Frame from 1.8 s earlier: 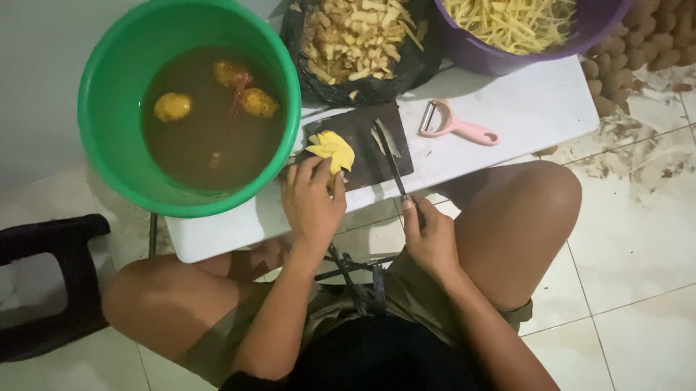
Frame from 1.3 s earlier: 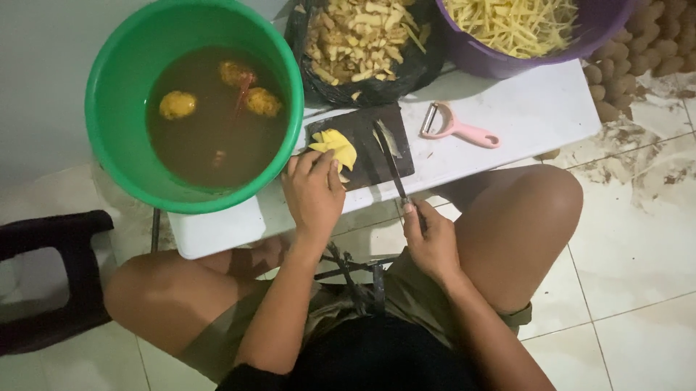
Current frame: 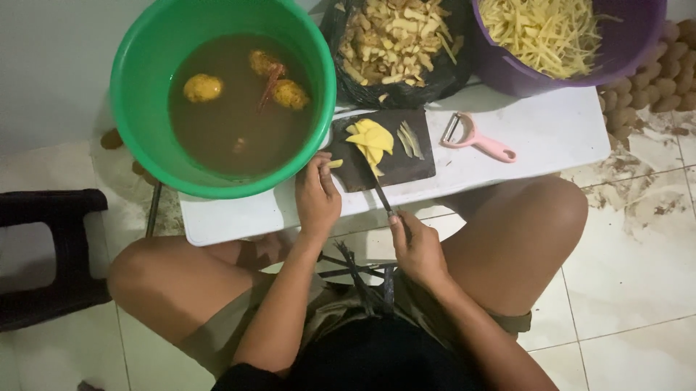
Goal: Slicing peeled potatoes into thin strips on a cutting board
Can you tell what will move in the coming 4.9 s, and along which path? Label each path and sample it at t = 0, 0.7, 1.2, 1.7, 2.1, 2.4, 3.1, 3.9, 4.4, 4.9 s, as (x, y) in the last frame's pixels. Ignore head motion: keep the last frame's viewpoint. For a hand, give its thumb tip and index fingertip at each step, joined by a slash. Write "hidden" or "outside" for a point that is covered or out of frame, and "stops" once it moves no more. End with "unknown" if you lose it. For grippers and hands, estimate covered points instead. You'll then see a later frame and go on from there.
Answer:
pile of yellow potato slices: (371, 141) (391, 139) stops
potato slice: (334, 164) (343, 160) (354, 157) (359, 166) (357, 170) (358, 165) stops
narrow potato slice: (375, 167) (391, 171) stops
left hand: (325, 166)/(330, 162) (335, 164)/(338, 158) (368, 170)/(367, 163) (357, 172)/(359, 167) (352, 173)/(355, 167) stops
right hand: (395, 221)/(395, 217) (405, 223)/(401, 221) (398, 227)/(396, 224) (396, 227)/(398, 221) (397, 227)/(401, 221) (397, 228)/(401, 220) (400, 229)/(404, 221) (404, 235)/(408, 225) (401, 236)/(406, 222) (398, 234)/(404, 218)

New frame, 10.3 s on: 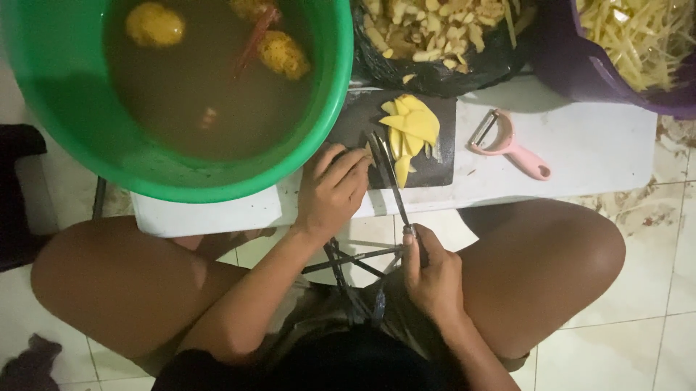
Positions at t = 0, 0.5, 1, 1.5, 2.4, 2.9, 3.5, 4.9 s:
black-handled kitchen knife: (400, 206) (394, 211) (396, 211) (412, 213) (410, 218) (449, 207) (449, 203) (406, 207)
potato slice: (374, 153) (371, 156) (374, 157) (386, 159) (381, 142) stops
narrow potato slice: (402, 171) (402, 171) (402, 171) (402, 171) (402, 171) (402, 171) (408, 171) (358, 175)
left hand: (367, 165)/(371, 160) (362, 157)/(365, 155) (365, 160)/(368, 156) (358, 161)/(361, 153) (381, 184)/(376, 148) (396, 179)/(396, 145) (392, 182)/(413, 154) (351, 177)/(360, 161)
right hand: (409, 240)/(408, 229) (403, 242)/(401, 229) (403, 243)/(403, 232) (419, 251)/(431, 233) (421, 254)/(429, 233) (449, 247)/(443, 233) (449, 246)/(444, 229) (418, 239)/(414, 233)

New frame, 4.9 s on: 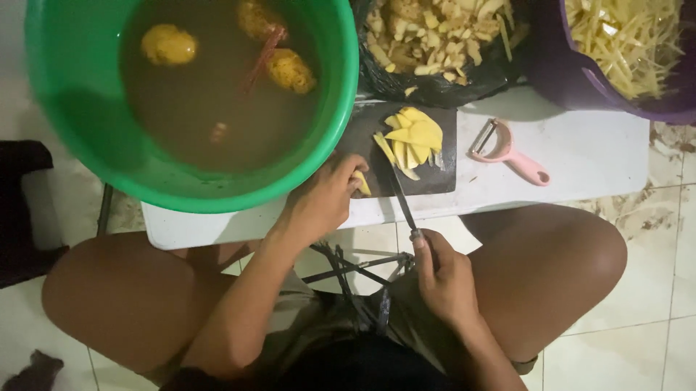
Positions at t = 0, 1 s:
black-handled kitchen knife: (407, 213) (391, 223)
right hand: (420, 244)/(415, 238) (398, 256)/(401, 243)

